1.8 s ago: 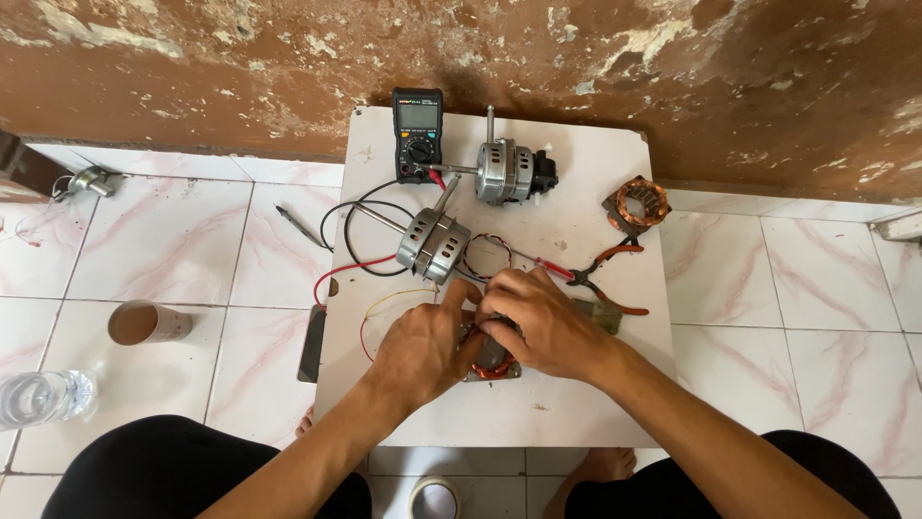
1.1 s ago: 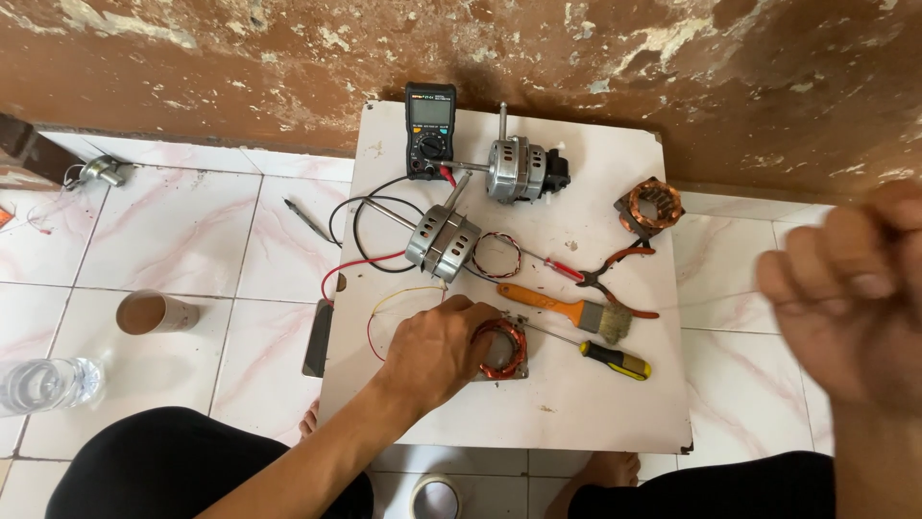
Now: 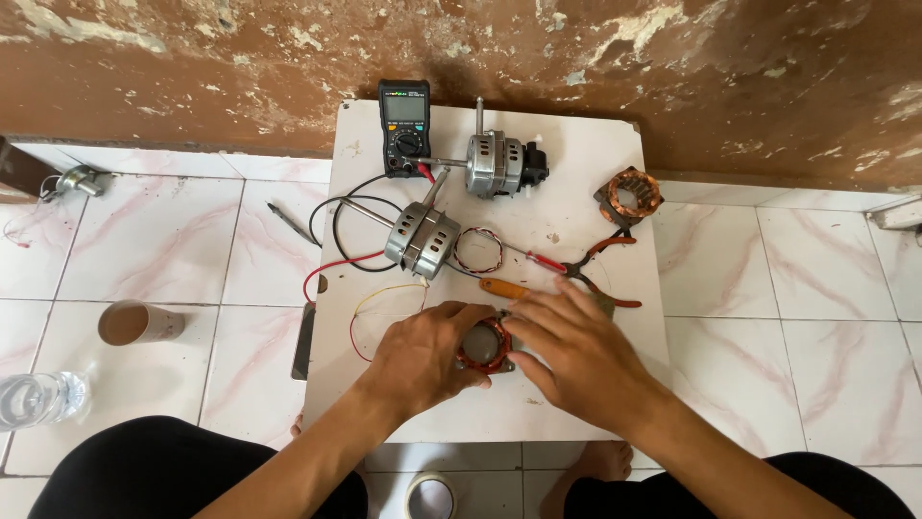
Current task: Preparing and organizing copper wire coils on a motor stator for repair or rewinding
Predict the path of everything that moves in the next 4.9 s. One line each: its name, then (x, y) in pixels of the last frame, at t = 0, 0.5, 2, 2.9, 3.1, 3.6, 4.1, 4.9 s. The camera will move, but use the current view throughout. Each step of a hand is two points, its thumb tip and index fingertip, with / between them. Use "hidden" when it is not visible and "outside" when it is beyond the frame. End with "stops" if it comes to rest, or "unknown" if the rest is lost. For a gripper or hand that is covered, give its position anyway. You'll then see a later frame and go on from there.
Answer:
thin copper wire strand: hidden hidden (602, 269) (595, 245) (592, 247) hidden hidden (614, 272)
left hand: (477, 387)/(489, 313) (491, 385)/(486, 319) (475, 335)/(471, 318) (494, 385)/(497, 317) (490, 381)/(496, 318) (499, 378)/(490, 314) (493, 386)/(486, 311) (491, 367)/(491, 327)
right hand: (515, 354)/(507, 321) (515, 349)/(505, 332) (519, 325)/(514, 327) (516, 349)/(503, 351) (512, 354)/(503, 355) (513, 369)/(507, 356) (514, 374)/(505, 360) (522, 365)/(513, 348)

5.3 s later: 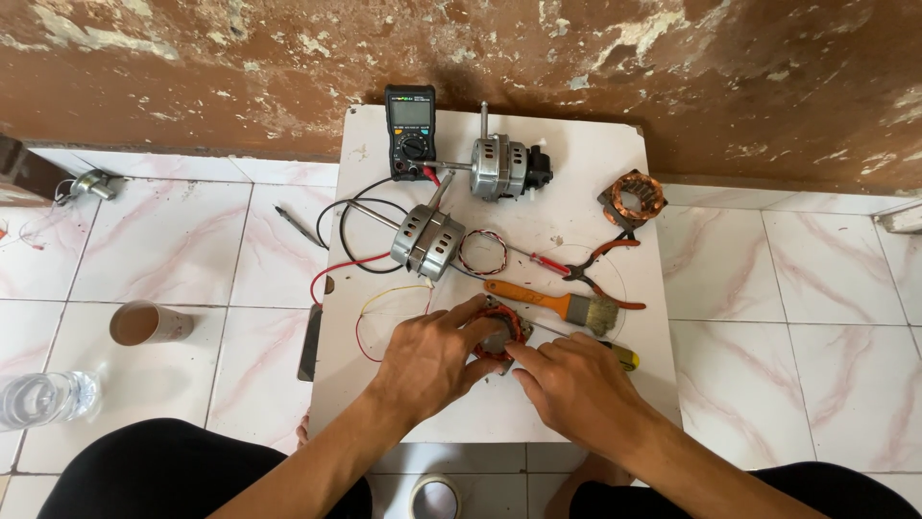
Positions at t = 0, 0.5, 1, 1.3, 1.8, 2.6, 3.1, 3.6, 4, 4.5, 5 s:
thin copper wire strand: (617, 271) (587, 316) (562, 355) (561, 352) (553, 435) (510, 446) (500, 449) (489, 447) (475, 446) (511, 397) (560, 276)
left hand: (495, 365)/(496, 330) (497, 364)/(494, 338) (495, 367)/(500, 328) (494, 361)/(493, 320) (491, 348)/(488, 312) (482, 352)/(487, 312) (461, 327)/(481, 312) (474, 318)/(487, 311) (482, 312)/(483, 307) (516, 292)/(501, 297) (466, 357)/(482, 286)
right hand: (522, 372)/(514, 347) (518, 363)/(520, 339) (572, 256)/(570, 245) (585, 246)/(588, 239) (573, 342)/(569, 347) (551, 343)/(551, 354) (545, 344)/(545, 356) (536, 343)/(541, 356) (523, 337)/(524, 354) (519, 319)/(509, 303) (635, 235)/(595, 249)

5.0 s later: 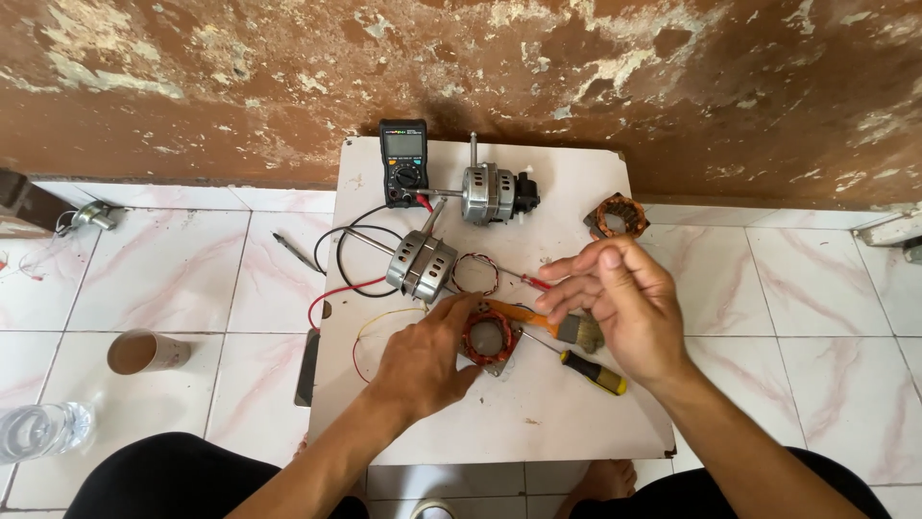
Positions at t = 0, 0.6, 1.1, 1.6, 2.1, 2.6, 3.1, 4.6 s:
thin copper wire strand: (547, 290) (647, 275) hidden hidden hidden hidden hidden (525, 351)
left hand: (462, 369)/(476, 302) (493, 369)/(479, 302) (516, 368)/(470, 304) (496, 323)/(500, 315) (478, 318)/(479, 315) (489, 337)/(481, 310) (502, 358)/(474, 321) (490, 332)/(509, 314)
right hand: (614, 251)/(579, 264) (821, 227)/(776, 231) (747, 287)/(731, 329) (753, 215)/(733, 201) (506, 312)/(494, 304) (498, 308)/(492, 308) (485, 311)/(480, 314) (537, 356)/(529, 356)

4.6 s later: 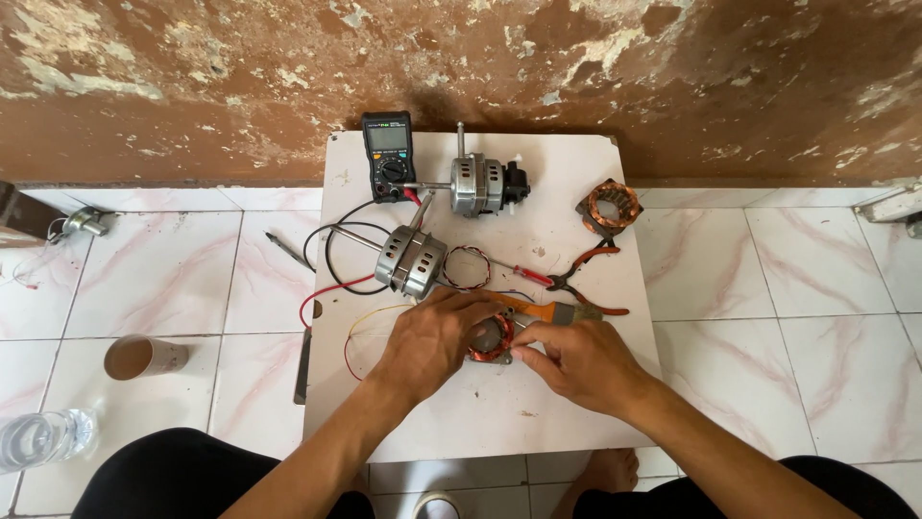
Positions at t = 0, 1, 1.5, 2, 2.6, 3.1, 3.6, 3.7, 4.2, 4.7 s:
motor stator with red copper coils: (487, 334) (488, 336) (486, 337) (492, 329) (487, 322) stops
thin copper wire strand: (516, 346) hidden hidden hidden (538, 339) (643, 310) (673, 291) (671, 293) (597, 422) (560, 429)
left hand: (479, 329)/(498, 309) (490, 375)/(504, 315) (495, 375)/(495, 312) (479, 356)/(502, 310) (481, 353)/(501, 327) (471, 348)/(491, 326) (476, 353)/(499, 327) (481, 352)/(496, 331) (496, 366)/(510, 344) (498, 372)/(506, 357)
right hand: (527, 351)/(520, 351) (526, 357)/(522, 364) (531, 346)/(526, 351) (526, 348)/(517, 349) (568, 357)/(563, 348) (719, 311)/(717, 315) (833, 276)/(830, 289) (807, 307)/(813, 316) (624, 387)/(633, 374) (543, 366)/(529, 347)

